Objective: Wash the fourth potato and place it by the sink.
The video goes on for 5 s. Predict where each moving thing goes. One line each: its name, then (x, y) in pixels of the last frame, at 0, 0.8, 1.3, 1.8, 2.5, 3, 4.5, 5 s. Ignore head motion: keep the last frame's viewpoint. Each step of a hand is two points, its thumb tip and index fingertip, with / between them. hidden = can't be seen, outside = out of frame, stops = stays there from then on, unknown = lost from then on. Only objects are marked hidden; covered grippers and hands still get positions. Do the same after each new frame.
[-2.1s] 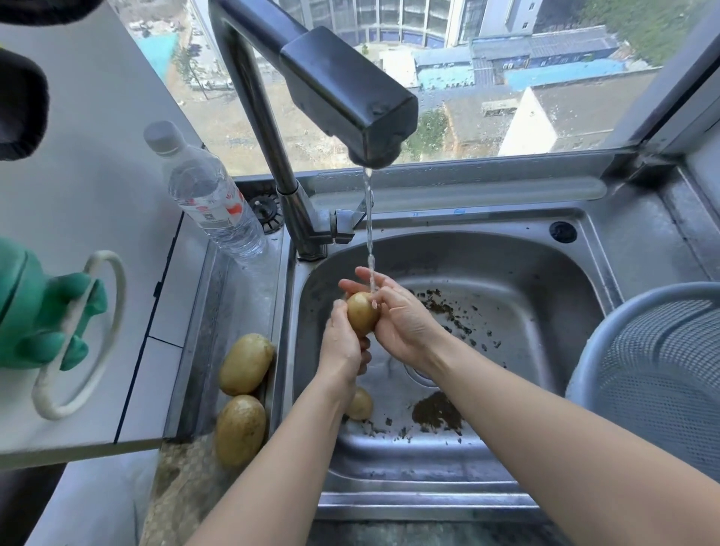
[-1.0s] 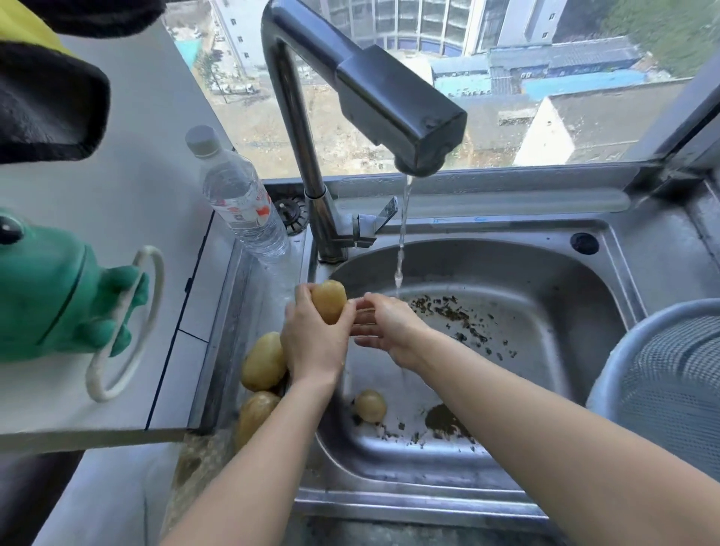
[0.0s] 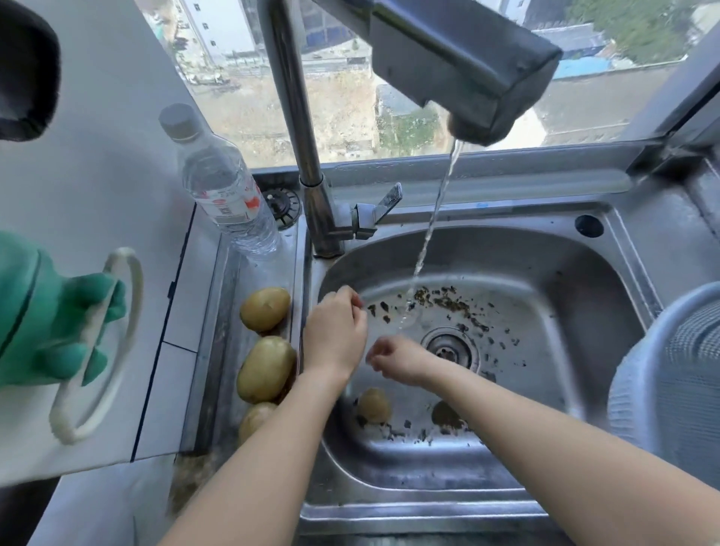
small round potato: (375, 405) (392, 337) (409, 305) (400, 293) (400, 302) (390, 292) (394, 300) (400, 301)
left hand: (355, 304)/(359, 302) (376, 309)/(380, 321) (402, 277)/(420, 292) (382, 266)/(415, 282) (373, 286)/(404, 297) (356, 277)/(397, 300) (370, 297)/(406, 321) (377, 276)/(420, 321)
right hand: (373, 358)/(370, 359) (386, 319)/(398, 328) (399, 270)/(391, 303) (387, 258)/(388, 296) (392, 275)/(377, 288) (377, 270)/(369, 278) (375, 298)/(374, 293) (388, 267)/(382, 297)

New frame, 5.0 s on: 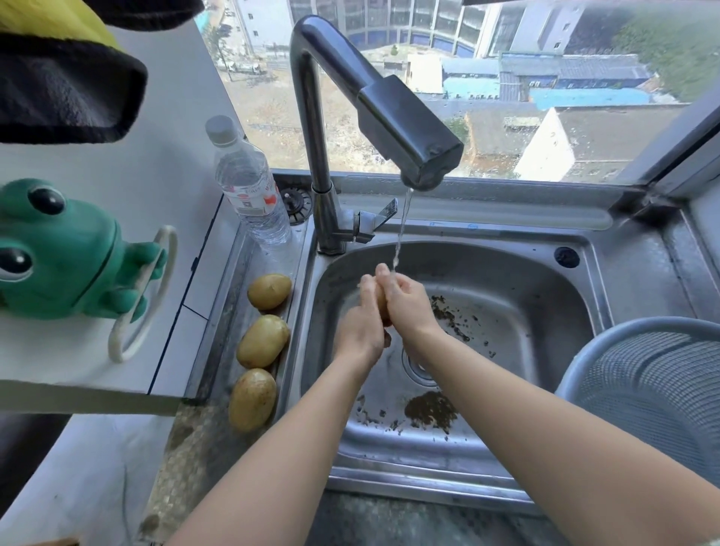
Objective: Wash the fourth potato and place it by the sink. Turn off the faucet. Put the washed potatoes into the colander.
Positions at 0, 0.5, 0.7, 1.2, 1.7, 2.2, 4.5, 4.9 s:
small round potato: (382, 299) (391, 298) (373, 293) (335, 303) (233, 371) (224, 451) (244, 462) (244, 462)
left hand: (365, 275)/(398, 319) (358, 283)/(375, 303) (356, 271)/(380, 288) (358, 302)/(322, 293) (262, 363)/(227, 360) (248, 451)/(203, 431) (341, 230)/(315, 215) (280, 307)/(285, 316)
right hand: (377, 269)/(368, 294) (405, 274)/(380, 289) (376, 277)/(361, 289) (364, 314)/(352, 323) (314, 359)/(299, 366) (290, 414)/(278, 412) (365, 228)/(374, 214) (335, 305)/(335, 307)

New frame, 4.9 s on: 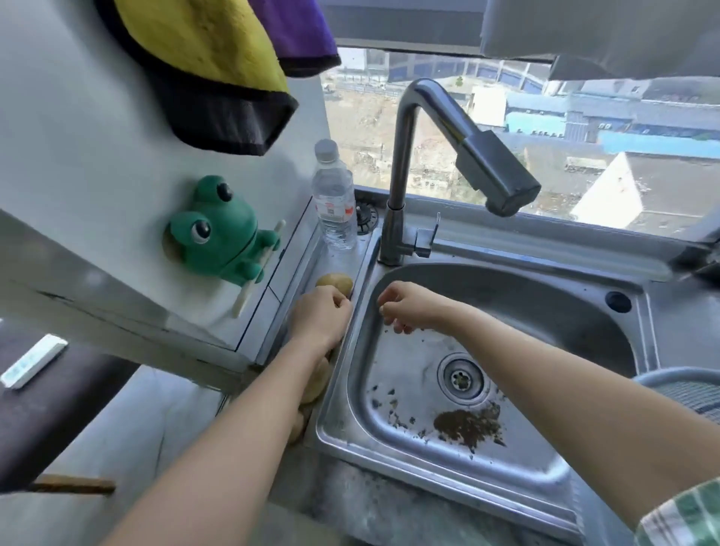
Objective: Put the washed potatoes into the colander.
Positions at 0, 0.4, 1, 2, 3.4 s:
small oval potato: (334, 285) (334, 285) (323, 288) (373, 281) outside
large yellowish oblong potato: (321, 329) (321, 329) (318, 326) (345, 309) outside
large brownish oblong potato: (316, 379) (316, 379) (306, 371) (312, 353) (711, 508)
left hand: (344, 302)/(345, 311) (321, 372)/(281, 352) (320, 380)/(288, 346) (326, 362)/(301, 333) outside/(679, 471)
right hand: (390, 309)/(388, 311) (323, 336)/(308, 311) (324, 344)/(314, 305) (329, 333)/(350, 298) outside

